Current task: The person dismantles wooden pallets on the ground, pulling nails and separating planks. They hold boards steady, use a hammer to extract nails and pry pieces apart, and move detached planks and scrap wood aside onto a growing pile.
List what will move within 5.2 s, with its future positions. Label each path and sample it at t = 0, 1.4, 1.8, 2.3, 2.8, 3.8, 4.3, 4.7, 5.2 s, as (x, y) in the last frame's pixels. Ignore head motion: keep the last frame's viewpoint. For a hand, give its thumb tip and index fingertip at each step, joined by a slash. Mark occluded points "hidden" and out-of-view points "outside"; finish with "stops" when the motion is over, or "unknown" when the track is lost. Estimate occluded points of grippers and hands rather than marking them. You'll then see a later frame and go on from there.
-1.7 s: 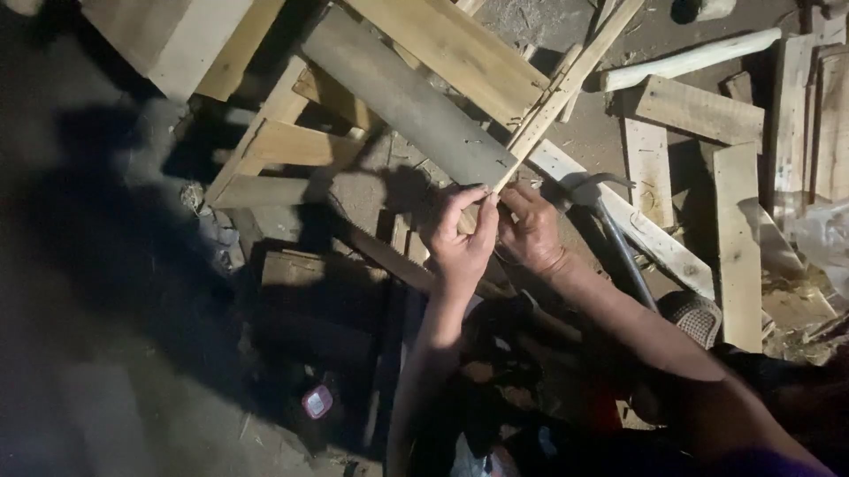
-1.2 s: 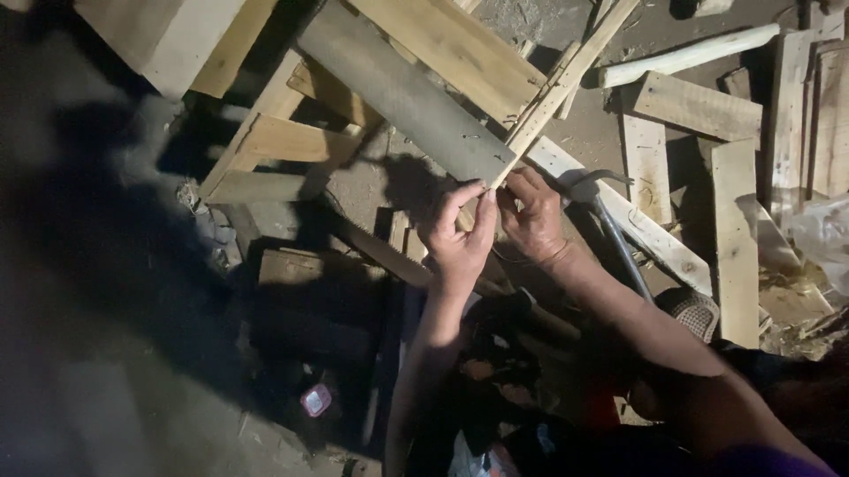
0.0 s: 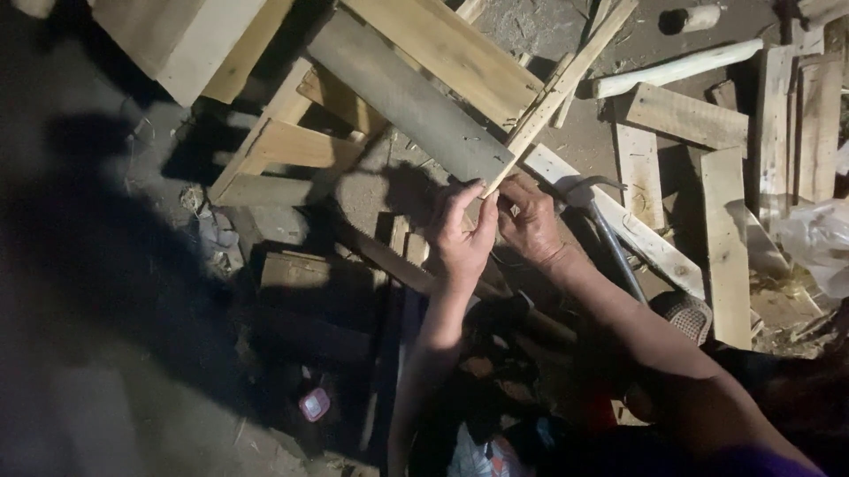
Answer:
claw hammer: (605, 231) (605, 231) (605, 231) (612, 226) (611, 220) (499, 274) (501, 271) (504, 259) (499, 261)
left hand: (496, 195)/(488, 189) (499, 188)/(481, 178) (505, 193)/(482, 184) (497, 197)/(487, 182) (494, 188)/(483, 173) (499, 173)/(491, 167) (502, 175)/(463, 152) (514, 173)/(496, 158) (480, 142)/(511, 132)
right hand: (492, 199)/(490, 199) (491, 198)/(492, 201) (495, 197)/(497, 199) (593, 236)/(615, 215) (599, 233)/(618, 212) (551, 243)/(548, 192) (551, 244)/(550, 195) (559, 239)/(556, 188) (552, 239)/(548, 188)

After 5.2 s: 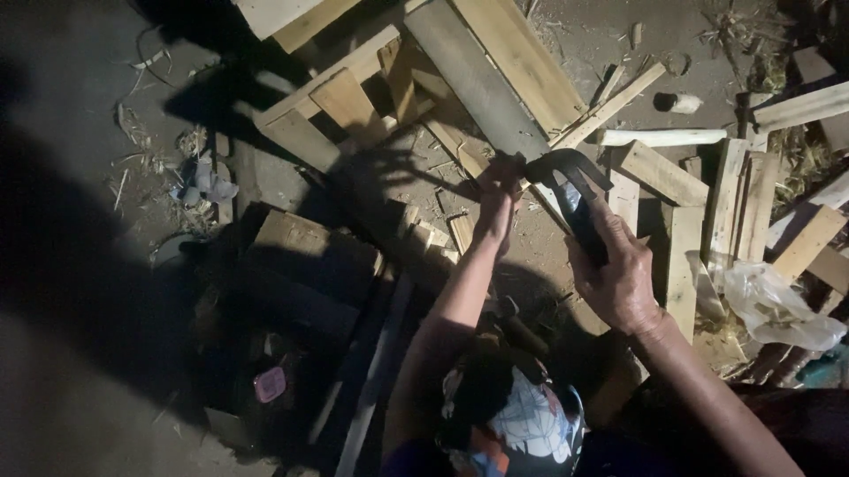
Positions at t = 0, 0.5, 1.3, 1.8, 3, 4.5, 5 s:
left hand: (493, 165)/(518, 164) (524, 160)/(524, 144) (529, 173)/(530, 162) (530, 170)/(530, 161) (519, 168)/(519, 148) (522, 158)/(527, 175) (523, 165)/(522, 170)
right hand: (570, 238)/(585, 189) (567, 238)/(584, 183) (570, 233)/(591, 187) (572, 242)/(593, 199) (561, 248)/(578, 206) (561, 236)/(574, 198) (559, 235)/(572, 202)

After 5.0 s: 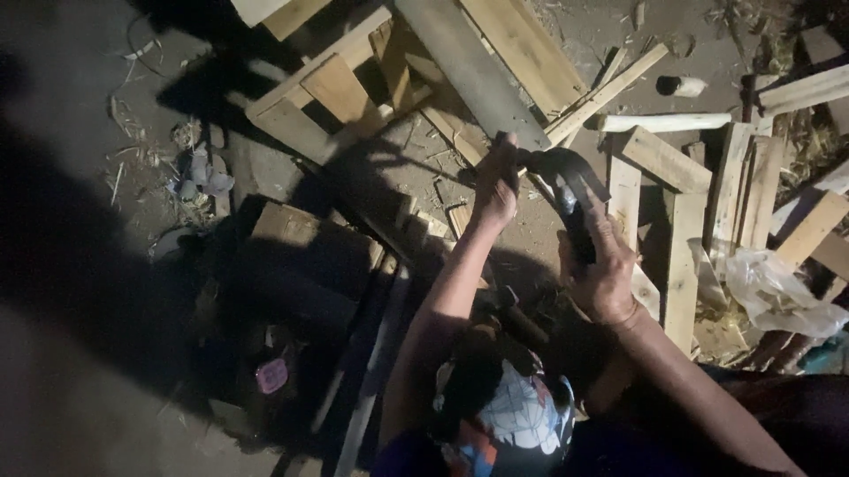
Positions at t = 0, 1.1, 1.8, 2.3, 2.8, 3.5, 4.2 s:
claw hammer: (573, 208) (579, 207) (612, 205) (589, 213) (585, 211) (586, 213) (591, 209)
left hand: (523, 154)/(522, 159) (513, 143)/(523, 154) (507, 135)/(516, 151) (509, 129)/(506, 126) (515, 155)/(521, 161) (520, 155)/(524, 156) (515, 154)/(518, 148)
right hand: (563, 230)/(576, 197) (565, 226)/(580, 189) (588, 240)/(620, 203) (566, 243)/(590, 210) (568, 243)/(592, 204) (573, 236)/(577, 209) (559, 231)/(585, 207)

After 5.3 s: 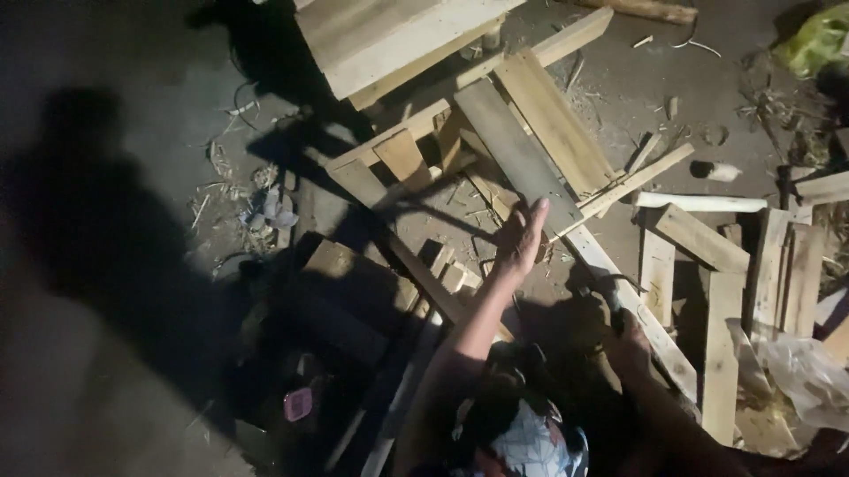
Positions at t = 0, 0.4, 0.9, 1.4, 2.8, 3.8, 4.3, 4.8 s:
claw hammer: (614, 302) (612, 317) (620, 318) stops
left hand: (546, 203)/(524, 205) (470, 103)/(438, 78) (456, 93)/(451, 80) (460, 101)/(455, 94) (477, 107)/(468, 93) (487, 101)/(481, 94) (484, 108)/(482, 93) (480, 109)/(466, 91)
right hand: (602, 327)/(623, 310) (604, 313)/(629, 304) (572, 231)/(575, 229) (564, 237)/(575, 226) (571, 243)/(563, 225) (572, 303)/(571, 300) (674, 287)/(673, 283) (661, 261)/(664, 261)

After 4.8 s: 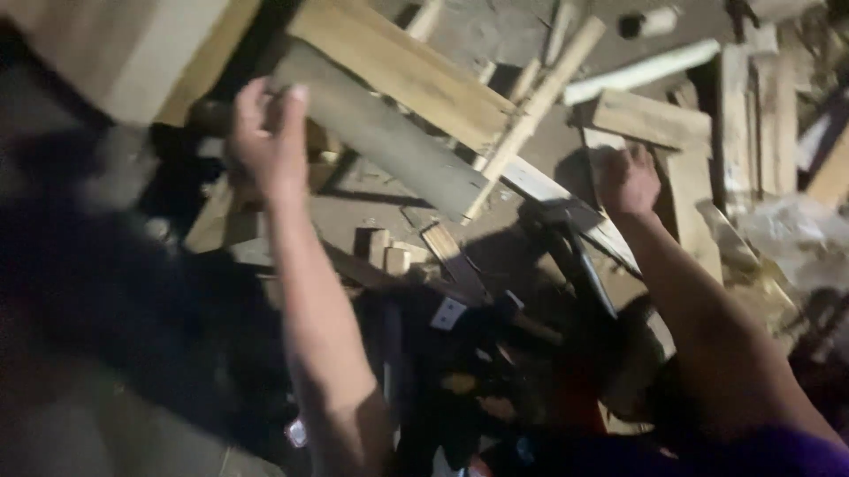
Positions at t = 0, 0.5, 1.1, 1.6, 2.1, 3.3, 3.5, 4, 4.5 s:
claw hammer: (578, 254) (578, 254) (578, 254) (578, 254) (578, 254) (578, 254) (578, 254) (578, 254) (596, 232)
left hand: (297, 99)/(271, 78) (287, 100)/(255, 82) (291, 116)/(283, 113) (283, 98)/(256, 55) (288, 103)/(255, 51) (287, 98)/(264, 69) (278, 98)/(254, 68) (290, 84)/(264, 57) (282, 79)/(280, 74)
right hand: (603, 163)/(606, 161) (614, 60)/(623, 35) (227, 108)/(203, 104) (325, 62)/(294, 31) (298, 67)/(278, 62) (245, 104)/(227, 98) (239, 100)/(220, 93) (235, 112)/(201, 78) (596, 241)/(609, 237)

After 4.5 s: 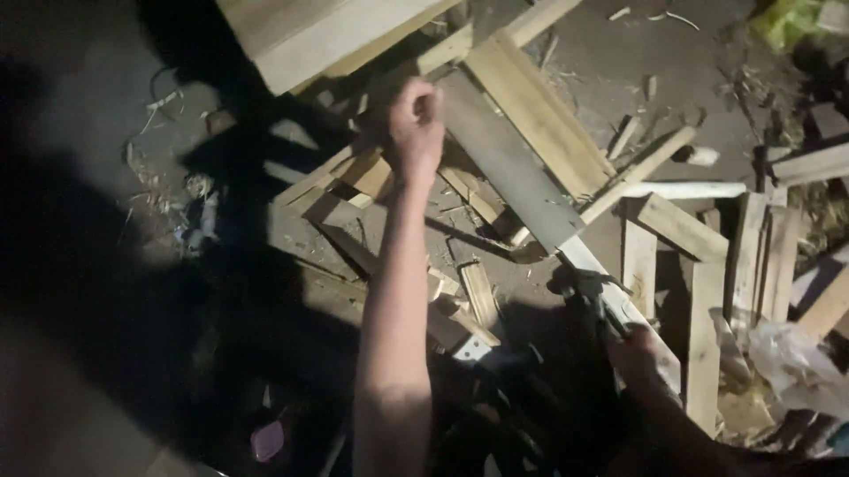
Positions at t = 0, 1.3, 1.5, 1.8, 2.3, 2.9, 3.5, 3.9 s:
claw hammer: (610, 318) (489, 123) (471, 106) (463, 105) (463, 96) (468, 102) (451, 108) (452, 109)
left hand: (440, 98)/(442, 94) (402, 73)/(412, 76) (433, 89)/(432, 88) (423, 96)/(424, 94) (403, 82)/(424, 91) (430, 96)/(426, 87) stops
right hand: (607, 327)/(616, 328) (501, 177)/(506, 114) (490, 151)/(489, 91) (454, 147)/(463, 94) (484, 145)/(496, 77) (470, 157)/(485, 87) (449, 130)/(457, 80) (462, 147)/(473, 94)

